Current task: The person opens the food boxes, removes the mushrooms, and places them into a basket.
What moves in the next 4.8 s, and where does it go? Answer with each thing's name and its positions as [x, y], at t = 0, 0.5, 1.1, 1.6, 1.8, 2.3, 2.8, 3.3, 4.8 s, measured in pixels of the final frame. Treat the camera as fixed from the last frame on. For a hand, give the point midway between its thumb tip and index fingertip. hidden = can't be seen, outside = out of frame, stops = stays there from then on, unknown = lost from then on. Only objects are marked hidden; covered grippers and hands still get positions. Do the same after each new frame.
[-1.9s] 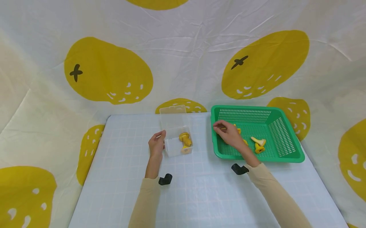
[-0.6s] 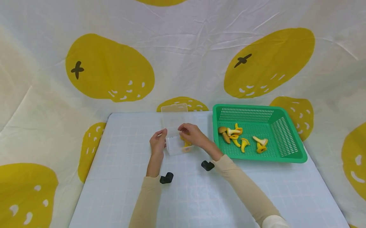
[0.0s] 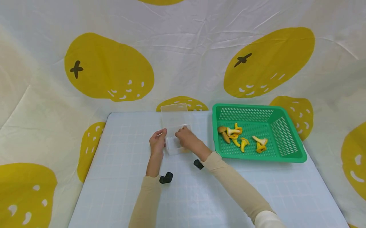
large brown-capped mushroom: hidden hidden hidden hidden [180, 139] [183, 134] [190, 131] [203, 125] [240, 127]
right hand: [177, 139] [181, 139] [182, 139] [180, 140] [181, 139] [185, 137] [192, 134] [207, 127] [244, 130]

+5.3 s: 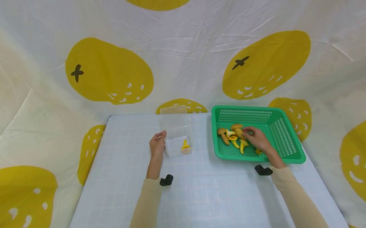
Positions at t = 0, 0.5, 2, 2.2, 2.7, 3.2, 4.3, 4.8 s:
large brown-capped mushroom: [238, 130] [238, 130] [256, 135] stops
right hand: [243, 132] [241, 128] [194, 126] [189, 129] [179, 137] [172, 144] [179, 145] [182, 144]

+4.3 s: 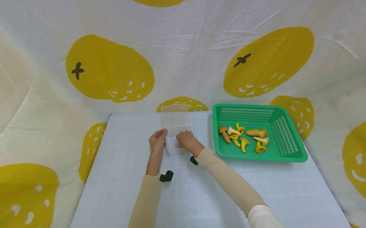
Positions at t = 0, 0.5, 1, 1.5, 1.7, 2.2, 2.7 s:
small yellow chanterelle mushroom: hidden hidden [187, 133] [202, 124] [208, 122] [230, 123] [238, 132]
right hand: [180, 143] [183, 142] [186, 134] [202, 123] [210, 122] [232, 123] [240, 132]

